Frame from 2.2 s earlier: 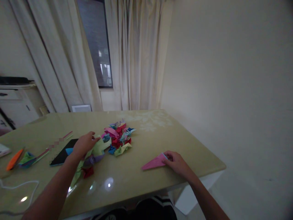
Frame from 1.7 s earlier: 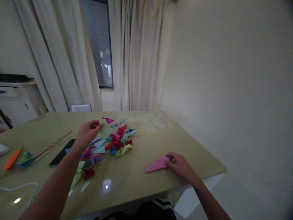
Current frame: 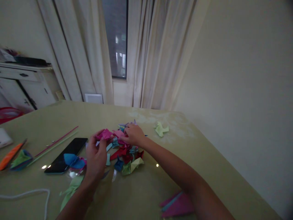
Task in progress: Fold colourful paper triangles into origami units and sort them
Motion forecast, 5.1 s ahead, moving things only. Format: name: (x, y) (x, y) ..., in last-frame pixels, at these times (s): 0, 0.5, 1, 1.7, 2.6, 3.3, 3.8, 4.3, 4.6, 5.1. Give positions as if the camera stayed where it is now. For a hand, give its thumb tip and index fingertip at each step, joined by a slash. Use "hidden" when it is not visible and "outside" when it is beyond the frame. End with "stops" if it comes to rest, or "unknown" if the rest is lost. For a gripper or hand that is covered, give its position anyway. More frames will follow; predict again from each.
pink folded paper triangle with blue layer: (177, 205) (177, 205) (177, 205) (177, 205) (177, 205) (168, 184) (166, 184) (161, 184) stops
magenta origami unit: (105, 134) (107, 137) (126, 142) (123, 147) stops
pink folded paper triangle: (120, 135) (129, 125) (162, 155) (194, 183) (179, 187) (173, 187) (170, 192) (170, 201) stops
purple folded paper triangle: (93, 147) (93, 147) (93, 147) (93, 147) (93, 147) (93, 147) (93, 147) (102, 148) (109, 149) (124, 151)
left hand: (106, 135)/(104, 130) (108, 136)/(107, 131) (125, 149)/(124, 138) (167, 193)/(168, 189) (162, 182)/(163, 175) (161, 188)/(160, 184) (152, 174)/(152, 164) (104, 145)/(105, 143) (107, 142)/(105, 143) (125, 139)/(123, 135)
right hand: (119, 138)/(125, 135) (128, 123)/(129, 128) (166, 152)/(166, 150) (209, 185)/(201, 177) (192, 183)/(188, 180) (170, 186)/(170, 169) (168, 195)/(173, 188) (169, 199)/(173, 193) (169, 198)/(173, 193) (170, 197)/(171, 188)

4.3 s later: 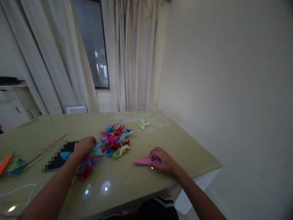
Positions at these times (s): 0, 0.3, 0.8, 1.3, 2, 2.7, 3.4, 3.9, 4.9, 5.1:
purple folded paper triangle: (95, 142) (101, 140) (112, 137) (152, 148) (151, 153) (148, 160) stops
light blue folded paper triangle: (97, 152) (97, 152) (97, 152) (97, 152) (97, 152) (97, 152) (98, 152) (98, 152) (115, 126) (118, 126)
left hand: (95, 144)/(96, 143) (97, 142)/(96, 143) (112, 128)/(110, 129) (147, 145)/(143, 142) (142, 153)/(142, 158) (141, 158)/(142, 160) (93, 152)/(96, 151) (94, 155)/(97, 151) (123, 127)/(124, 123) (125, 128)/(122, 117)
right hand: (149, 165)/(152, 161) (149, 164)/(152, 161) (148, 161)/(150, 157) (160, 149)/(162, 154) (162, 152)/(157, 146) (151, 154)/(158, 158) (156, 153)/(168, 161) (157, 149)/(170, 158) (119, 142)/(124, 138) (124, 137)/(124, 139)

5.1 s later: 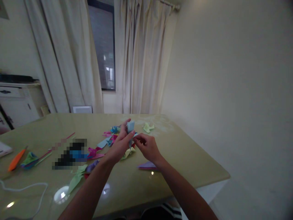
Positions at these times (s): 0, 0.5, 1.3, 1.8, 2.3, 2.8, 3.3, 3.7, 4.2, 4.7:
light blue folded paper triangle: (130, 127) (144, 133) (156, 161) (154, 163) stops
purple origami unit: (92, 166) (92, 166) (92, 166) (92, 166) (101, 165) (129, 138) (153, 135) (150, 140) stops
light green origami unit: (77, 177) (77, 177) (77, 177) (77, 177) (90, 165) (100, 159) (102, 155) (122, 140) (142, 135) (154, 134)
left hand: (135, 130)/(131, 119) (145, 139)/(143, 133) (150, 167)/(152, 160) (127, 161)/(127, 155) (98, 170)/(96, 166) (100, 161)/(105, 154) (98, 155)/(99, 154) (120, 142)/(117, 140) (136, 138)/(138, 135) (135, 147)/(136, 146)
right hand: (133, 139)/(132, 141) (146, 133)/(148, 135) (163, 160)/(158, 158) (168, 157)/(162, 154) (109, 165)/(113, 159) (131, 138)/(130, 137) (154, 133)/(152, 134) (148, 131)/(146, 131) (138, 132)/(140, 133) (156, 132)/(155, 133)

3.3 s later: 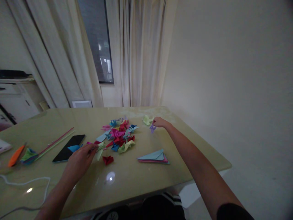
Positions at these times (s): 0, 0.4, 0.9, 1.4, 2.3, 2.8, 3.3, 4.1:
light green origami unit: (101, 149) (119, 134) (140, 128) (153, 126) (157, 130) (158, 131) (160, 126) (155, 131)
left hand: (97, 149)/(98, 148) (117, 137)/(114, 133) (134, 132)/(136, 128) (135, 140)/(136, 138) (128, 143)/(129, 144) (128, 139)/(129, 141) (127, 134)/(129, 135) (131, 132)/(131, 135)
right hand: (154, 125)/(152, 126) (148, 124)/(145, 123) (136, 126)/(138, 126) (156, 125)/(155, 126) (159, 126)/(156, 127) (162, 128)/(160, 127) (161, 123)/(158, 124) (155, 125)/(152, 125)

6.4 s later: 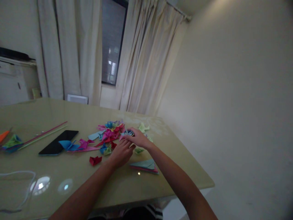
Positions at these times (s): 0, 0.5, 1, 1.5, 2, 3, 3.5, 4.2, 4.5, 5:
light blue origami unit: (128, 134) (140, 129) (159, 135) (161, 138) (159, 139) stops
red origami unit: hidden hidden hidden hidden (123, 140) (127, 146) (131, 148) stops
red origami unit: hidden hidden hidden hidden hidden hidden hidden (125, 141) (134, 138) (146, 142)
left hand: (130, 148)/(135, 147) (126, 143)/(130, 137) (123, 143)/(127, 139) (123, 142)/(126, 139) (123, 141)/(126, 141) (128, 147)/(130, 145) (128, 147)/(133, 143) (125, 141)/(126, 139) (130, 143)/(130, 141) (116, 141)/(116, 137)
right hand: (124, 135)/(126, 130) (134, 129)/(137, 128) (154, 133)/(155, 134) (157, 137)/(160, 137) (157, 141)/(158, 139) (157, 141)/(157, 140) (158, 143)/(157, 140) (155, 137)/(153, 133) (131, 140)/(129, 138) (147, 141)/(145, 142)

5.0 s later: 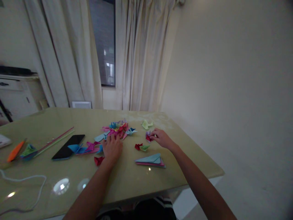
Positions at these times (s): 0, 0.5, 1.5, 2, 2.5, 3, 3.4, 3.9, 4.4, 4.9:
yellow-green origami unit: (111, 148) (111, 148) (111, 148) (126, 147) (138, 147) stops
red origami unit: (149, 138) (156, 145) stops
red origami unit: hidden hidden (135, 137) (164, 137) (159, 146) stops
light blue origami unit: (131, 132) (131, 132) (131, 132) (131, 132) (131, 132) (133, 132) (132, 140) (143, 135) (166, 142) (165, 145)
dark blue origami unit: (132, 130) (132, 130) (132, 130) (132, 130) (132, 130) (133, 129) (136, 141) (139, 140) (138, 139) (133, 137)
left hand: (120, 141)/(120, 137) (117, 140)/(121, 136) (134, 140)/(137, 132) (121, 143)/(121, 140) (137, 144)/(140, 142) (130, 136)/(132, 133) (129, 141)/(131, 135) (131, 140)/(134, 132) (133, 144)/(136, 142) (130, 140)/(130, 140)
right hand: (150, 138)/(149, 139) (158, 145)/(156, 146) (133, 140)/(133, 139) (165, 137)/(163, 138) (159, 145)/(158, 144) (159, 145)/(158, 145) (154, 140)/(153, 140) (145, 133)/(144, 133) (169, 139)/(168, 140) (167, 143)/(166, 143)

